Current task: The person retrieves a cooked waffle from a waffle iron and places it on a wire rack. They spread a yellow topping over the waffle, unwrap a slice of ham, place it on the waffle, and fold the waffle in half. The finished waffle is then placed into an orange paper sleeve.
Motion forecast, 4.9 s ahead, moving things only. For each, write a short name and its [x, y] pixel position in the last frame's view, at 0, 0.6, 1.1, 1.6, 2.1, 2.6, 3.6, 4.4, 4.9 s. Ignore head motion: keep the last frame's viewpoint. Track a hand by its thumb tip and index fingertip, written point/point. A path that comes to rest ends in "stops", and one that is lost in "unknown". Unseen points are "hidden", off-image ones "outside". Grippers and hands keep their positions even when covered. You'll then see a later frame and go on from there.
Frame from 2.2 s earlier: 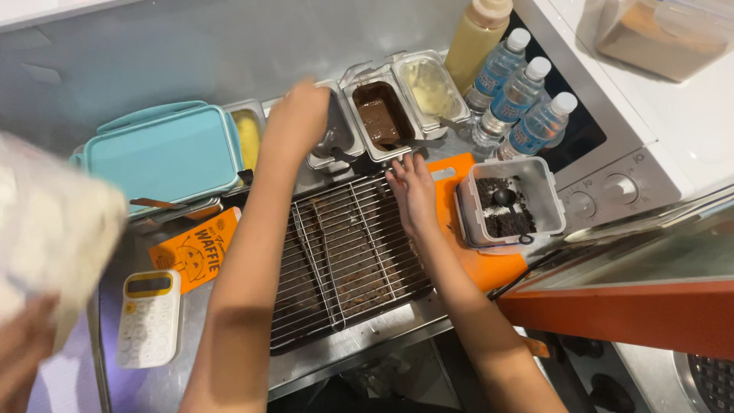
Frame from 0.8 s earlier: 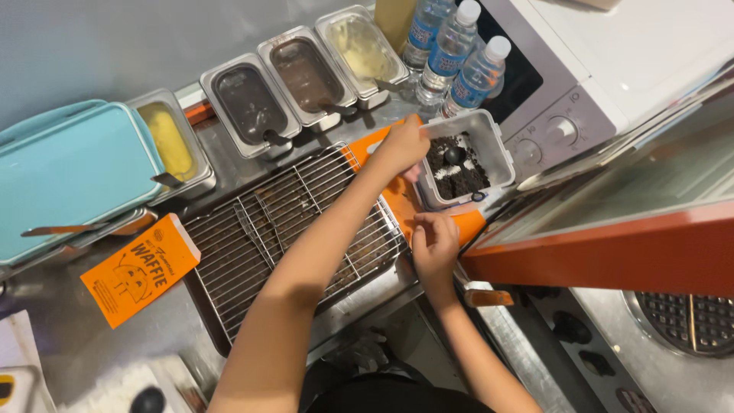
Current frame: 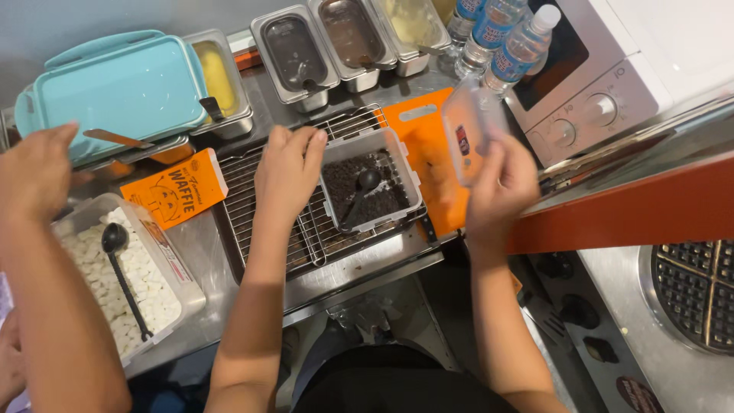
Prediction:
clear plastic tub of cookie crumbs: [367, 184] [364, 192] [364, 185] [355, 192] [366, 189] [470, 47] outside outside outside
clear blue-rimmed lid with sticker: [473, 132] [454, 153] [366, 176] [357, 188] [366, 184] [473, 33] hidden hidden hidden
left hand: [325, 139]/[318, 132] [363, 208]/[351, 206] [330, 175]/[304, 151] [329, 146]/[335, 132] [302, 150]/[321, 147] [381, 11]/outside outside outside outside
right hand: [497, 152]/[493, 139] [515, 183]/[492, 164] [425, 169]/[433, 146] [370, 215]/[418, 166] [405, 204]/[432, 168] [547, 65]/[565, 26] outside outside outside

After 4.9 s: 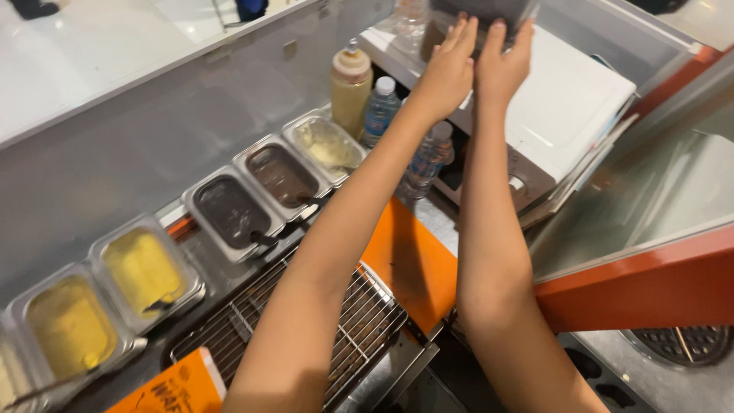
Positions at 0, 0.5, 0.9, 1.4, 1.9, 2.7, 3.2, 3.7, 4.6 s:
clear plastic tub of cookie crumbs: [482, 14] [418, 90] hidden hidden hidden hidden hidden hidden hidden
clear lid of yellow topping pan: [67, 325] [67, 325] [67, 325] [67, 325] [67, 325] outside hidden hidden hidden
left hand: [479, 47]/outside [370, 260]/[370, 246] [254, 368]/[229, 355] outside [272, 410]/[270, 408] outside outside outside/[278, 410] outside
right hand: [502, 23]/[534, 16] [393, 221]/[410, 187] [504, 382]/[531, 354] outside/[530, 376] outside [390, 395]/[378, 391] outside outside outside

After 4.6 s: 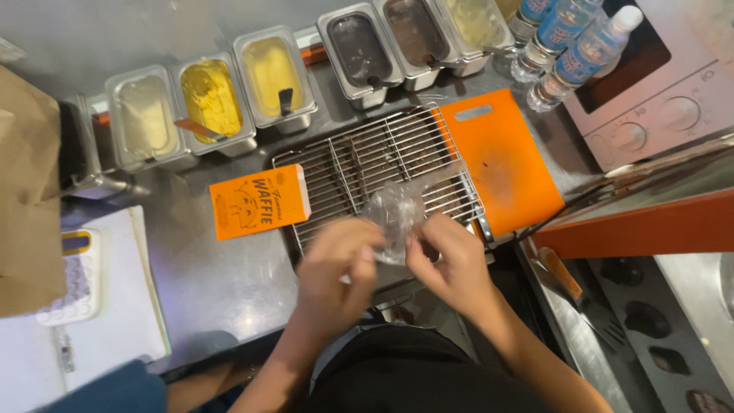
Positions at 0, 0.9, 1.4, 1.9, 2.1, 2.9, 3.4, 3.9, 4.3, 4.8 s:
black and metal tongs: [350, 172] hidden hidden [660, 295] outside outside outside outside outside outside
left hand: [363, 241]/[368, 234] [275, 139]/[314, 87] [367, 156]/[412, 156] [583, 283]/[576, 282] [673, 354]/[659, 344] unknown
right hand: [409, 245]/[415, 241] [342, 270]/[353, 264] [364, 258]/[376, 241] [602, 365]/[604, 325] outside outside outside outside outside outside

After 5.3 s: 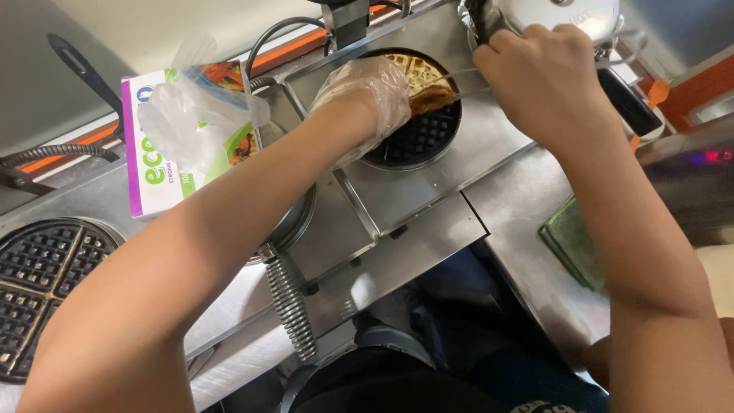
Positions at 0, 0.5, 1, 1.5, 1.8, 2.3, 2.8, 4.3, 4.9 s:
black and metal tongs: [470, 80] [457, 87] [428, 90] [637, 26] outside outside outside outside outside
round cooked waffle: [419, 86] [419, 85] [401, 100] outside [111, 287] outside outside outside outside
left hand: [358, 132]/[375, 121] [410, 130]/[375, 104] [381, 74]/[377, 63] outside [62, 283]/[116, 214] outside outside outside outside
right hand: [506, 61]/[502, 64] [470, 98]/[472, 76] [411, 110]/[418, 85] [590, 44]/[603, 10] [255, 412]/outside outside outside outside outside

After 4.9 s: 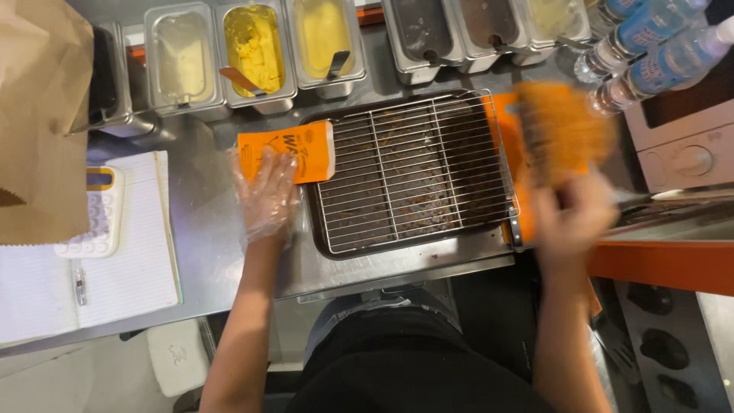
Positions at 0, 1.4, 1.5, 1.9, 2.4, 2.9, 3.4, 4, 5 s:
black and metal tongs: [548, 172] [435, 189] [437, 194] [426, 219] [444, 181] [491, 181] [535, 180] [465, 181] [538, 205]
round cooked waffle: [562, 132] [399, 195] [400, 198] [405, 204] [424, 157] [476, 141] [542, 120] [444, 154] [551, 127]
orange paper waffle sleeve: [286, 154] [263, 169] stops
left hand: [291, 187]/[292, 160] [375, 170]/[360, 144] [381, 157]/[378, 145] [392, 203]/[392, 193] [285, 164]/[279, 141] [277, 171]/[280, 158] [276, 176]/[278, 168] [275, 175]/[281, 166] [286, 173]/[293, 172]
right hand: [543, 185]/[554, 196] [451, 218]/[457, 215] [450, 222]/[455, 215] [431, 229]/[429, 202] [458, 210]/[463, 193] [490, 200]/[499, 190] [525, 193]/[538, 187] [479, 212]/[494, 206] [522, 206]/[542, 198]

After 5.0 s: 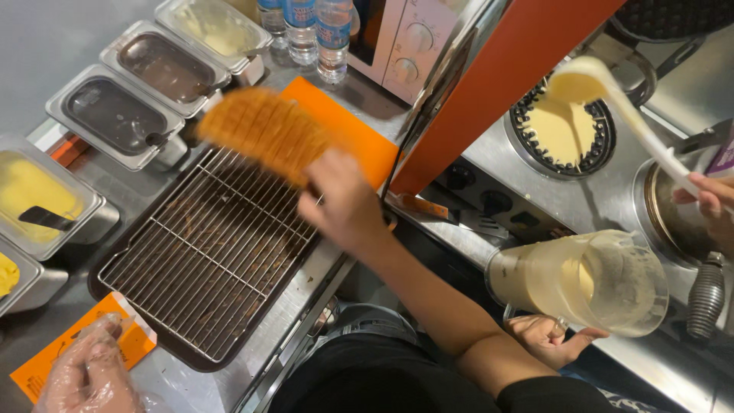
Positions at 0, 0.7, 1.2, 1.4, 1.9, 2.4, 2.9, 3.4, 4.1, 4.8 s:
black and metal tongs: [312, 189] [246, 287] [269, 214] [251, 250] [249, 271] [247, 281] [244, 237] [277, 286] [288, 242] [265, 197]
round cooked waffle: [264, 135] [205, 319] [237, 219] [213, 268] [210, 294] [231, 310] [225, 250] [196, 256] [190, 269] [185, 273]
left hand: [96, 347]/[107, 337] [89, 337]/[77, 328] [171, 284]/[111, 273] [160, 269]/[156, 259] [177, 304]/[166, 282] [84, 352]/[64, 334] [195, 290]/[142, 285] [198, 232]/[141, 218] [222, 260]/[197, 225] [222, 252]/[185, 219]
right hand: [304, 199]/[309, 183] [274, 283]/[277, 265] [296, 225]/[307, 216] [285, 263]/[287, 251] [267, 272]/[254, 254] [284, 267]/[282, 250] [274, 247]/[270, 233] [306, 284]/[294, 269] [305, 241]/[294, 233] [282, 199]/[275, 189]

